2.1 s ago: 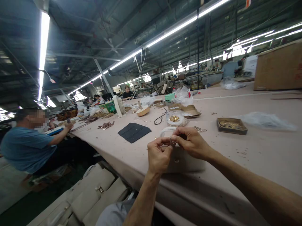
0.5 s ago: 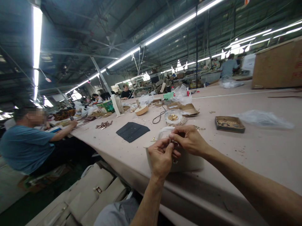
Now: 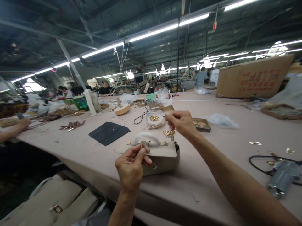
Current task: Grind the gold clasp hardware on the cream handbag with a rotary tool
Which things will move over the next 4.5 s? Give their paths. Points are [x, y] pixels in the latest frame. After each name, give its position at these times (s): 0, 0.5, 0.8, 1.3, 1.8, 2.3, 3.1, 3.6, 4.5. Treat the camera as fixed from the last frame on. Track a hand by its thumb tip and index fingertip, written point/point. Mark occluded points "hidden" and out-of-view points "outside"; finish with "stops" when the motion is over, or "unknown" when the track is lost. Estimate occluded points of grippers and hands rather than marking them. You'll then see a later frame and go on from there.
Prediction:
gold clasp frame: [143, 146] [145, 150] [144, 145] [143, 136] hidden hidden hidden hidden hidden
gold clasp plate: hidden hidden [170, 132] [166, 117] [148, 137] [147, 136] [148, 137] [148, 138] [148, 141]
left hand: [147, 147]/[145, 146] [148, 152]/[145, 150] [147, 147]/[145, 146] [146, 137]/[148, 136] [150, 138]/[153, 134] [149, 138]/[154, 133] [150, 138]/[154, 135] [150, 139]/[153, 136] [149, 142]/[153, 138]

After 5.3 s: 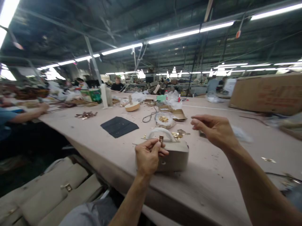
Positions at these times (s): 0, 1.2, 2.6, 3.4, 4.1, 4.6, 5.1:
cream handbag: [166, 155] [160, 152] hidden [163, 151] stops
gold clasp plate: [161, 139] [155, 147] hidden [156, 146] stops
gray corded rotary tool: hidden outside [251, 159] [251, 158] [252, 160] stops
left hand: [161, 141]/[161, 140] [157, 151]/[155, 146] unknown
right hand: [192, 122]/[190, 119] [287, 190]/[291, 182] [246, 147]/[251, 151] [246, 146]/[250, 151] [249, 147]/[252, 152] [246, 150]/[252, 152] [247, 147]/[253, 152]

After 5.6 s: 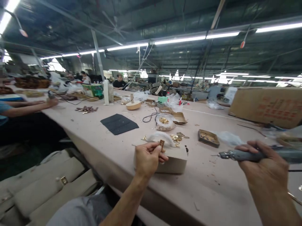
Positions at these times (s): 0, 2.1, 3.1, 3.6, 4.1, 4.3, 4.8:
cream handbag: [166, 158] [164, 162] [166, 163] stops
gold clasp plate: [162, 144] [164, 148] [158, 151] [158, 151] [160, 149] stops
gray corded rotary tool: [262, 154] [206, 141] [200, 142] [201, 143] [204, 139] [204, 138] [201, 139]
left hand: [164, 145]/[164, 146] [165, 150]/[168, 154] [160, 151]/[160, 150] [159, 150]/[160, 150] [162, 148]/[163, 152] [161, 149]/[163, 154] [162, 148]/[163, 155]
right hand: [255, 146]/[264, 148] [176, 136]/[183, 135] [193, 130]/[197, 132] [191, 131]/[198, 133] [199, 127]/[204, 131] [199, 127]/[203, 131] [197, 128]/[201, 133]

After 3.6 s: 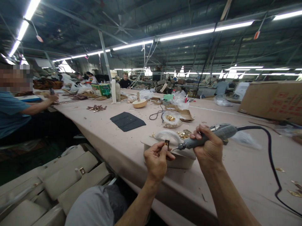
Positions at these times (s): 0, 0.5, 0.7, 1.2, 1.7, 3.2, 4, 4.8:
gray corded rotary tool: [209, 137] [212, 134] [212, 133] [209, 133] [210, 133] [214, 134] [221, 144] [263, 142]
left hand: [169, 144]/[168, 144] [171, 142]/[171, 146] [171, 143]/[172, 148] [171, 141]/[172, 148] [170, 142]/[172, 148] [169, 143]/[172, 147] [172, 144]/[174, 147] [168, 138]/[171, 138]
right hand: [199, 126]/[206, 128] [207, 122]/[212, 126] [207, 122]/[211, 126] [206, 123]/[209, 128] [205, 123]/[208, 127] [205, 124]/[211, 128] [187, 133]/[195, 135] [276, 131]/[285, 136]

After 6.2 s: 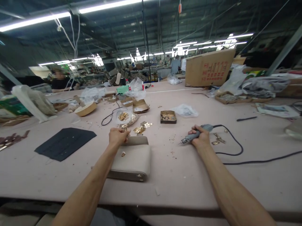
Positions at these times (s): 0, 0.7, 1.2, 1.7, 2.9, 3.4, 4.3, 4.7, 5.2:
cream handbag: [128, 159] [128, 166] [125, 165] [132, 169] [134, 170] [134, 170] [134, 169] [134, 172] [136, 171]
gold clasp plate: [125, 127] [127, 132] [126, 132] [130, 134] [131, 135] [131, 135] [132, 135] [130, 137] [131, 137]
gray corded rotary tool: [197, 134] [197, 133] [196, 132] [198, 132] [196, 131] [197, 131] [198, 132] [187, 121] [137, 121]
left hand: [132, 129]/[130, 135] [131, 133]/[129, 138] [128, 135]/[124, 139] [131, 137]/[128, 142] [134, 137]/[133, 141] [134, 137]/[133, 141] [133, 137]/[133, 140] [131, 140]/[133, 140] [132, 140]/[134, 141]
right hand: [195, 126]/[198, 127] [193, 126]/[196, 127] [194, 125]/[196, 126] [196, 125]/[199, 127] [193, 124]/[197, 127] [193, 124]/[197, 128] [195, 125]/[198, 127] [181, 117]/[186, 118] [127, 117]/[131, 118]

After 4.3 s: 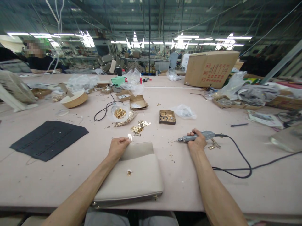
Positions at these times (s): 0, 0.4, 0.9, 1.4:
gray corded rotary tool: [196, 137] [191, 129] [141, 130] [136, 131]
right hand: [194, 129]/[197, 132] [185, 124]/[189, 125] [129, 124]/[134, 125] [124, 127]/[130, 127]

